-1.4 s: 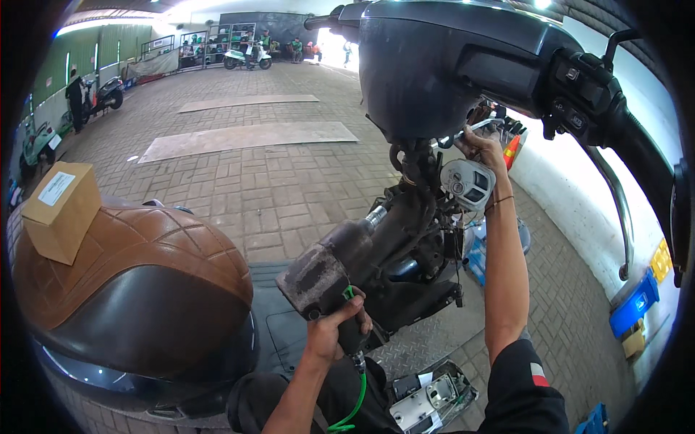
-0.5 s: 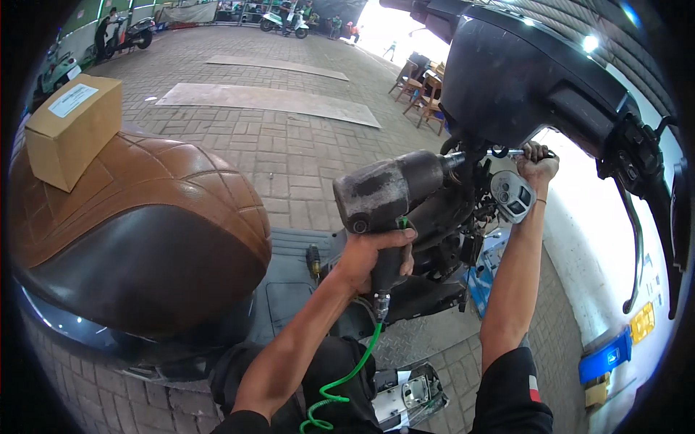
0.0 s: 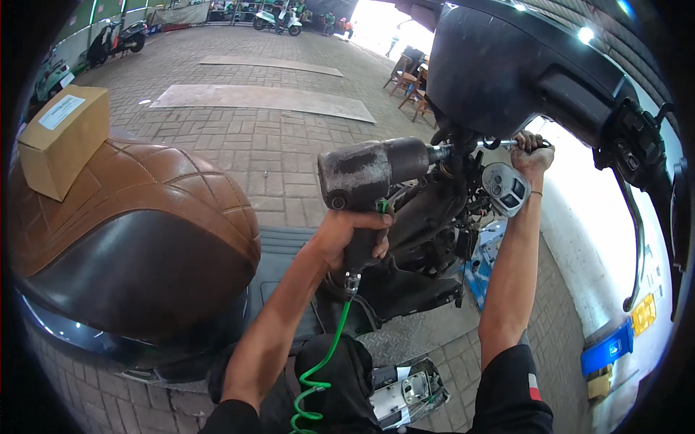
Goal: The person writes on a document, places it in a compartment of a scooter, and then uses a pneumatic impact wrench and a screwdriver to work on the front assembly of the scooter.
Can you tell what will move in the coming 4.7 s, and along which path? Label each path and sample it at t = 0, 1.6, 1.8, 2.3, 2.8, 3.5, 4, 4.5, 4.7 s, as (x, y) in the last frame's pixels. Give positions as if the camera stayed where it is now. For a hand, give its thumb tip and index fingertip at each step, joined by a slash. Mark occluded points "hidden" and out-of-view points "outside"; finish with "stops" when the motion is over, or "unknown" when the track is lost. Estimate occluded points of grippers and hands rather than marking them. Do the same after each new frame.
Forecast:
left hand: (390, 221)/(391, 218) (388, 221)/(394, 221) (385, 225)/(399, 220) (393, 227)/(406, 221) (400, 220)/(395, 217) stops
right hand: (540, 136)/(540, 142) (542, 126)/(541, 136) (540, 122)/(540, 132) (543, 123)/(543, 132) (542, 122)/(540, 131) (541, 116)/(535, 117) (534, 117)/(536, 130) (533, 113)/(528, 125) (534, 111)/(528, 122)

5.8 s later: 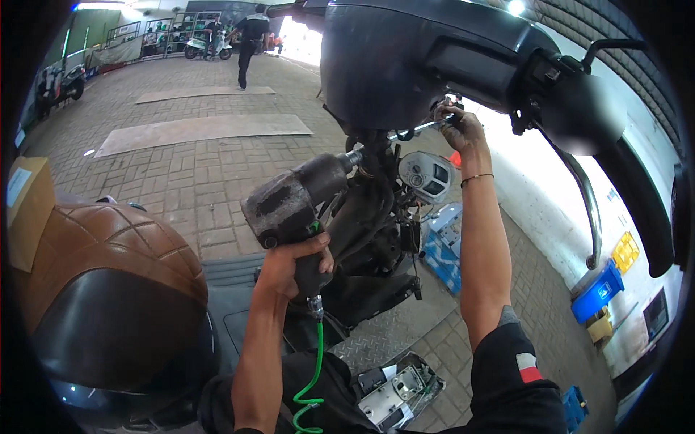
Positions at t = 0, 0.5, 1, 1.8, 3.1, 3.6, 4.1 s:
long metal wrench: (430, 124) (461, 154) (481, 148) (450, 152) (437, 157) (446, 186) (434, 150)
right hand: (451, 104)/(441, 101) (459, 139)/(452, 143) (471, 152)/(461, 154) (448, 153)/(431, 148) (441, 166)/(424, 150) (438, 174)/(428, 170) (447, 157)/(425, 148)

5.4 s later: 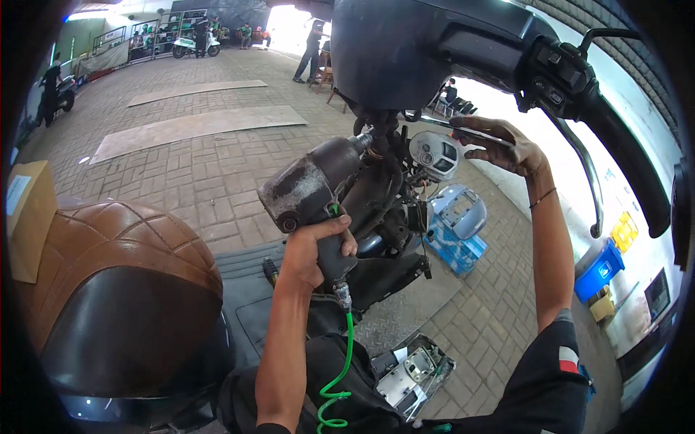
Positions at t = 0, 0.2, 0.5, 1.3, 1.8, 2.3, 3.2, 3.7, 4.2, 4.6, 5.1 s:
long metal wrench: (462, 129) (473, 133) (481, 124) (442, 100) (443, 102) (441, 100) (458, 125) stops
right hand: (512, 159)/(458, 119) (507, 164)/(467, 119) (488, 131)/(469, 110) (463, 91)/(459, 86) (465, 93)/(461, 89) (467, 88)/(461, 88) (484, 123)/(460, 120) (528, 125)/(498, 134) (526, 111)/(508, 129) stops

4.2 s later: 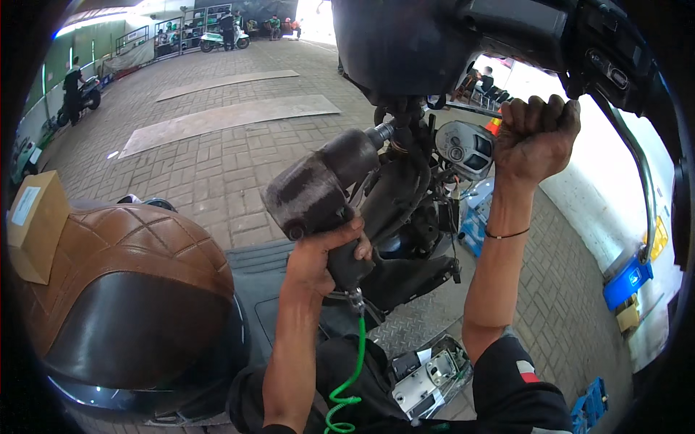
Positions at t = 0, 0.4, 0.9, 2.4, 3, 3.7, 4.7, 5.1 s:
pneumatic impact wrench with green hose: (318, 189) (321, 189) (322, 188) (313, 196) (280, 275) (280, 293) (280, 303) (277, 302)
long metal wrench: (494, 113) (494, 117) (485, 115) (486, 121) (510, 120) (510, 126) (493, 118) (530, 150)
left hand: (357, 220)/(355, 219) (360, 220)/(359, 219) (363, 219)/(360, 215) (334, 215)/(347, 216) (288, 321)/(306, 311) (294, 339)/(309, 328) (300, 351)/(316, 339) (300, 353)/(314, 340)
right hand: (571, 101)/(551, 122) (570, 103)/(552, 127) (574, 101)/(553, 129) (574, 108)/(555, 132) (571, 112)/(548, 129) (578, 126)/(544, 134) (596, 124)/(556, 119) (570, 104)/(550, 122)

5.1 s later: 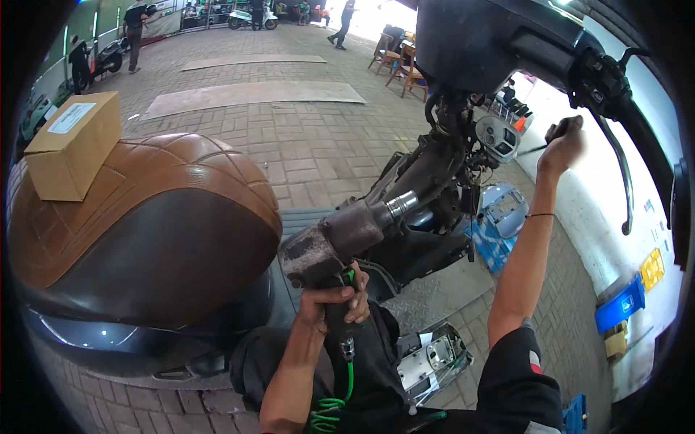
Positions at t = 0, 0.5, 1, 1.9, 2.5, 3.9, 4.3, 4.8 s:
pneumatic impact wrench with green hose: (329, 245) (342, 254) (311, 283) (195, 402) outside hidden hidden hidden
long metal wrench: (543, 145) (348, 284) stops
small metal nut: hidden hidden (352, 257) (343, 273) (287, 242) hidden hidden hidden
left hand: (344, 294)/(357, 284) (355, 299)/(363, 290) (329, 313)/(334, 309) outside/(236, 408) outside (364, 261)/(369, 243) (427, 122)/(433, 109) (429, 124)/(429, 111)
right hand: (577, 118)/(560, 130) (423, 232)/(414, 218) (355, 254)/(350, 258) (352, 275)/(355, 267) (286, 243)/(290, 247) (473, 110)/(468, 101) (460, 112)/(461, 105) (453, 109)/(450, 88)

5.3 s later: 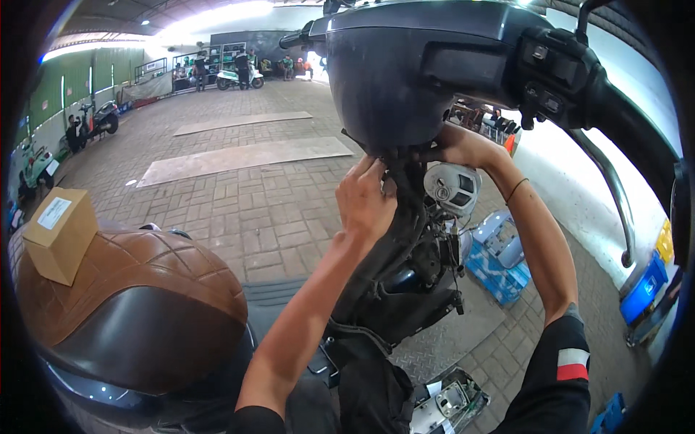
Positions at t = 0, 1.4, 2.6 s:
right hand: (418, 158)/(409, 137) (427, 150)/(423, 137) (524, 201)/(510, 191)

